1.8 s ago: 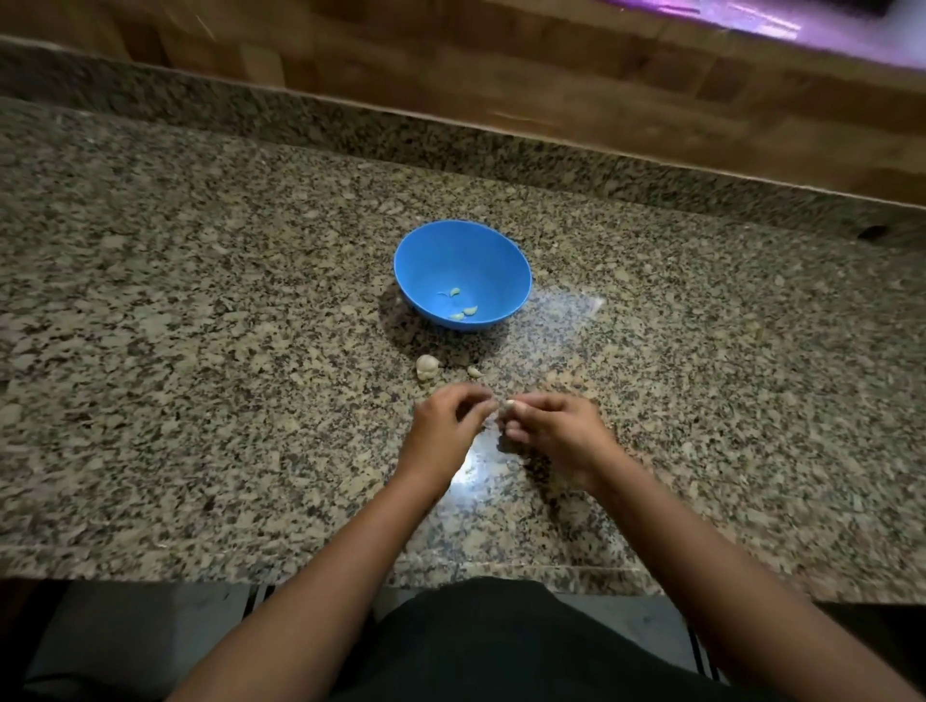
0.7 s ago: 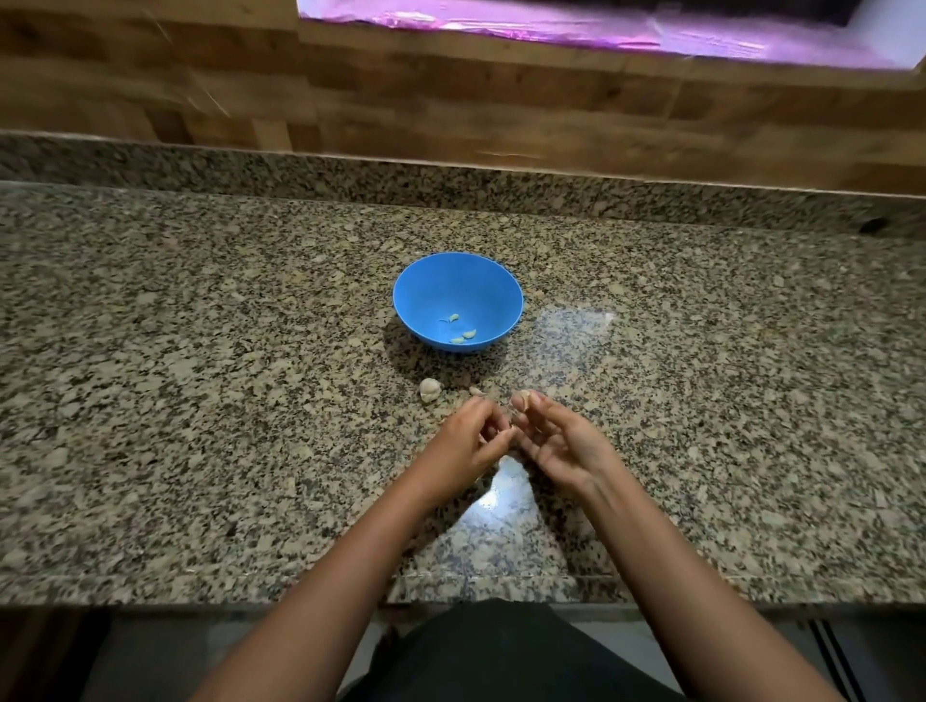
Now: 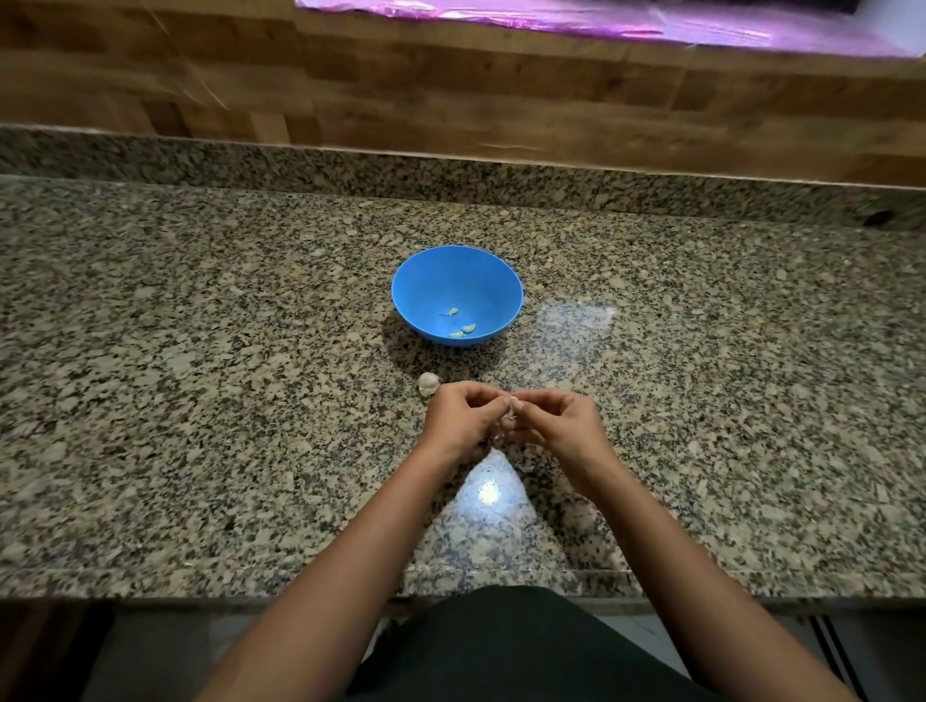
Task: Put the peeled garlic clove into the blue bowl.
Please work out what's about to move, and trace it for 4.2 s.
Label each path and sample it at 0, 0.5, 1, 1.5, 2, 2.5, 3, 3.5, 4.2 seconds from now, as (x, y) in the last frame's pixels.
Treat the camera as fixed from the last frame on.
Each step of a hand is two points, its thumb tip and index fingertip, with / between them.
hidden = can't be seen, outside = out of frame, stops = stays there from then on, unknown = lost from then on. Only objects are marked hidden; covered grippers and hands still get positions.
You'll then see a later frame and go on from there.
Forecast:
pale garlic clove: (512, 402) (539, 390) (505, 398) (505, 402) (519, 413) (511, 401) stops
left hand: (512, 398)/(510, 400) (485, 404)/(486, 407) (498, 390)/(504, 400) (502, 391)/(505, 401) (480, 408)/(491, 400) (510, 404)/(513, 402) (508, 398)/(511, 400) (504, 398)/(508, 403) (507, 396)/(509, 394)
right hand: (510, 404)/(505, 401) (539, 391)/(535, 387) (504, 406)/(503, 403) (510, 407)/(507, 399) (514, 414)/(526, 396) (510, 408)/(511, 395) (510, 403)/(520, 385) (510, 406)/(520, 394) (517, 409)/(518, 387)

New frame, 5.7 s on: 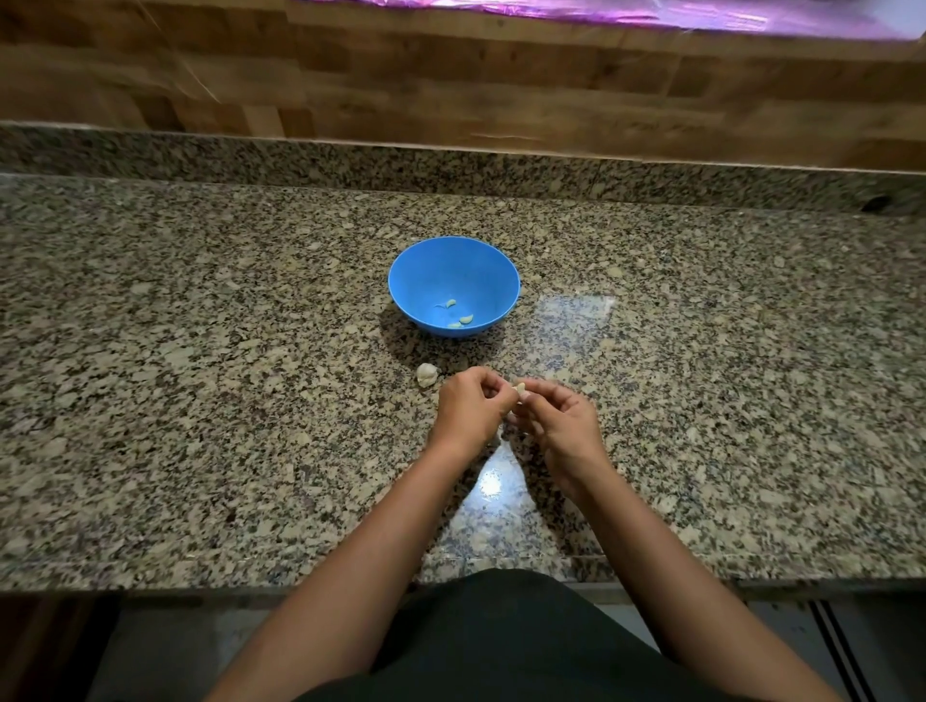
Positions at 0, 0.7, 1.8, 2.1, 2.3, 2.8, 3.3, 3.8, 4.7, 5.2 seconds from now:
left hand: (515, 385)/(509, 390) (507, 400)/(500, 399) (502, 382)/(505, 380) (507, 383)/(506, 382) (507, 388)/(507, 387) (506, 401)/(513, 393) (506, 383)/(504, 382) (516, 386)/(505, 372) (510, 381)/(501, 368) (507, 380)/(500, 365)
right hand: (518, 394)/(516, 387) (520, 389)/(509, 381) (514, 393)/(505, 399) (514, 394)/(510, 404) (515, 401)/(514, 410) (525, 392)/(534, 404) (512, 393)/(504, 387) (514, 383)/(510, 385) stops

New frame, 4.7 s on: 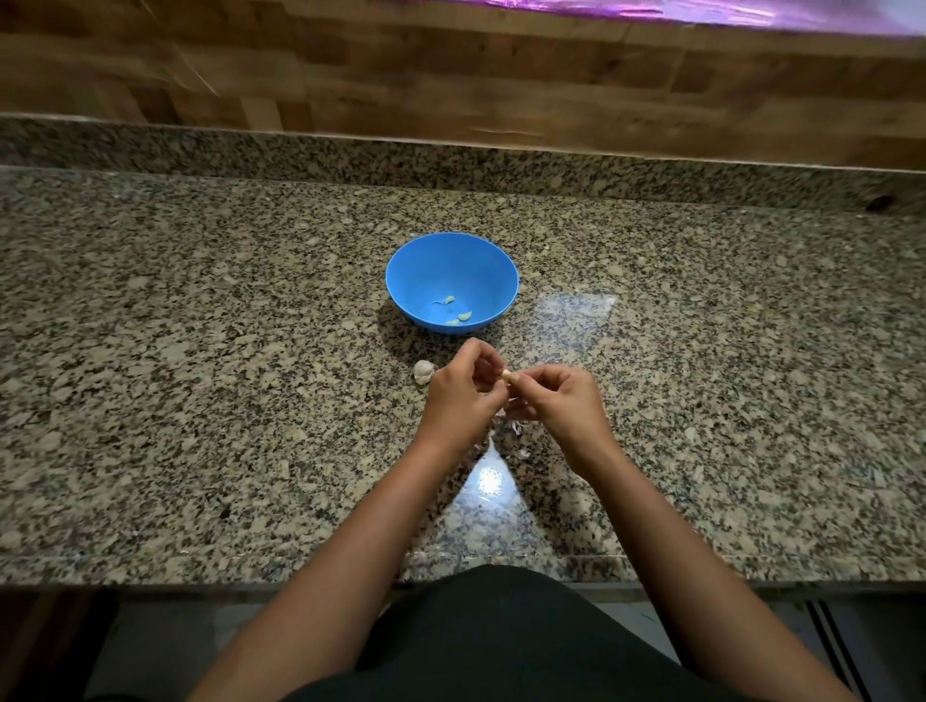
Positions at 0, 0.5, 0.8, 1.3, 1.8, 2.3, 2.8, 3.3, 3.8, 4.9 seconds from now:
left hand: (508, 379)/(498, 366) (505, 377)/(497, 363) (503, 386)/(502, 372) (517, 384)/(513, 373) (518, 388)/(516, 372) (498, 366)/(504, 359) (491, 376)/(497, 365) (495, 371)/(499, 366) (497, 375)/(503, 372) (507, 376)/(508, 359)

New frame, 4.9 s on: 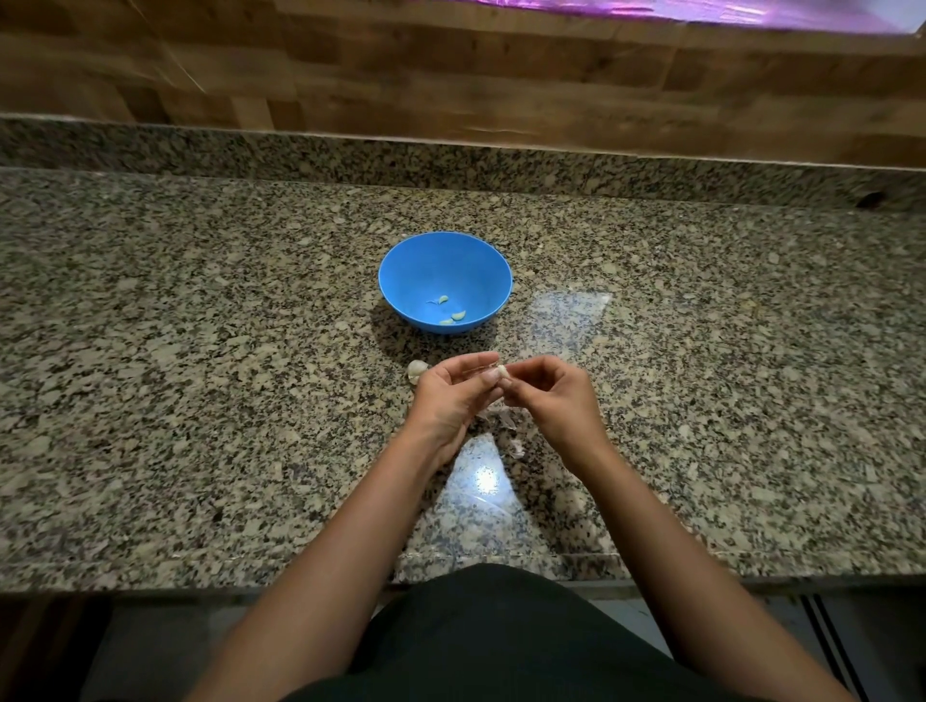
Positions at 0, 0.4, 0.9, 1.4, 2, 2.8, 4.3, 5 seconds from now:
pale garlic clove: (502, 372) (505, 373) (511, 374) (519, 375) (517, 370) (527, 365) (513, 350) (513, 350)
bunch of papery garlic skins: (508, 427) (508, 427) (508, 427) (508, 427) (508, 427) (508, 427) (502, 410) (365, 455)
left hand: (501, 375)/(501, 359) (505, 375)/(491, 359) (509, 372)/(506, 364) (515, 373)/(522, 366) (515, 357)/(509, 385) (526, 371)/(523, 365) (496, 418)/(505, 379) (371, 444)/(370, 432)
right hand: (502, 383)/(504, 376) (505, 374)/(508, 371) (516, 383)/(513, 375) (523, 381)/(515, 385) (515, 373)/(509, 395) (529, 368)/(516, 355) (495, 428)/(489, 410) (420, 458)/(412, 451)

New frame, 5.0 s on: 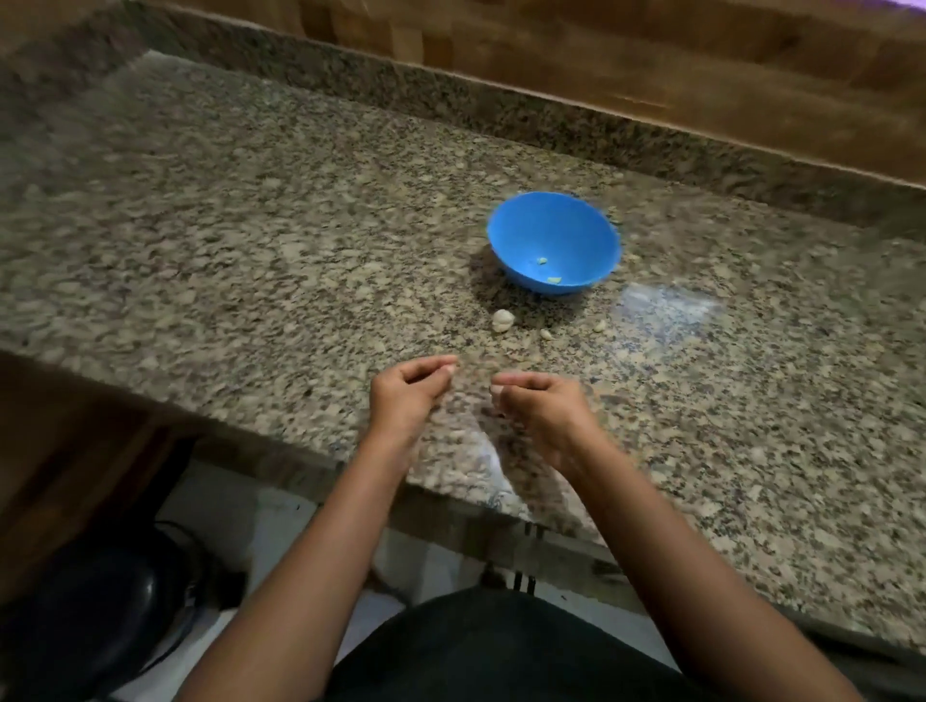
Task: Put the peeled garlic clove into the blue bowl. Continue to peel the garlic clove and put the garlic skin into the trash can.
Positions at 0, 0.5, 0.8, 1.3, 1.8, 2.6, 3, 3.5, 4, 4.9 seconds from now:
pale garlic clove: (600, 327) hidden hidden hidden hidden hidden (609, 326) (607, 288) (557, 279) (557, 279)
small garlic clove: (546, 334) hidden hidden hidden hidden hidden hidden hidden hidden (571, 354)
bunch of papery garlic skins: (456, 369) outside outside outside hidden hidden hidden hidden hidden hidden
left hand: (452, 371)/(455, 359) outside outside unknown
right hand: (494, 395)/(489, 386) outside outside (23, 544)/(8, 547) outside (475, 290)/(467, 282) (611, 326)/(611, 321) (609, 283)/(616, 280) (615, 291)/(609, 287) (575, 357)/(568, 344)

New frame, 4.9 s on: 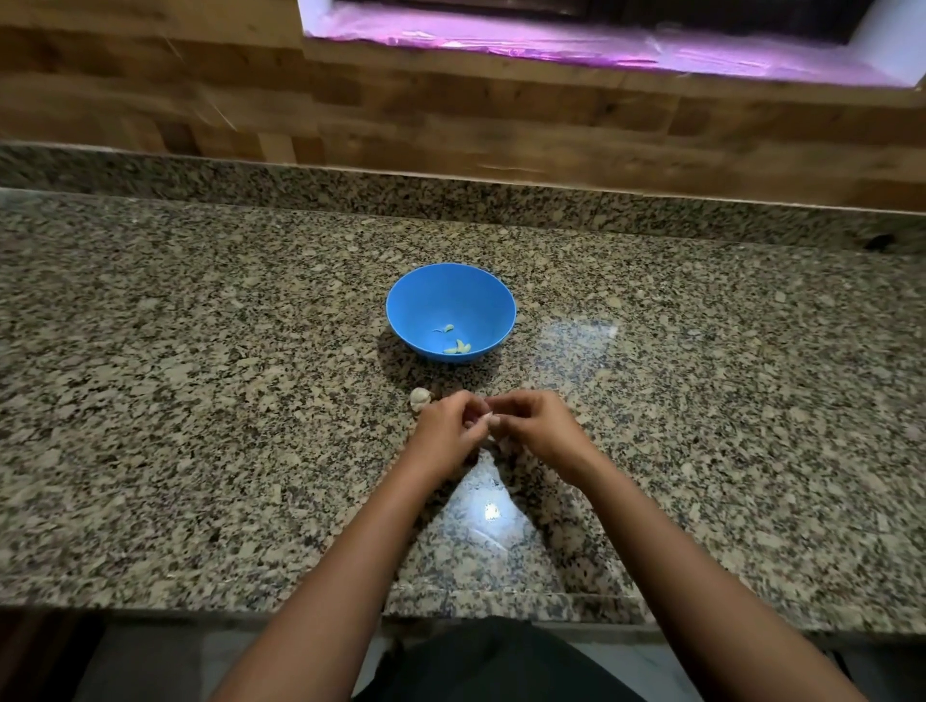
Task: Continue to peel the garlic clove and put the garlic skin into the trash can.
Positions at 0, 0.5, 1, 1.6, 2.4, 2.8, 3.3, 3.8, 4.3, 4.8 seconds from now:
small garlic clove: (489, 417) (507, 438) (521, 475) (515, 471) (510, 398) (507, 398) (499, 407) (508, 409) (489, 423) (510, 424)
left hand: (490, 415)/(484, 407) (504, 433)/(484, 430) (522, 488)/(498, 429) (513, 470)/(499, 424) (517, 382)/(510, 410) (510, 380)/(520, 404) (493, 390)/(499, 414) (503, 412)/(511, 401) (486, 422)/(498, 414) (510, 426)/(517, 420)
right hand: (492, 421)/(483, 408) (509, 442)/(501, 438) (518, 469)/(521, 469) (517, 467)/(519, 468) (504, 400)/(509, 420) (502, 414)/(496, 417) (505, 410)/(496, 426) (505, 411)/(509, 423) (515, 422)/(514, 436) (504, 425)/(510, 441)

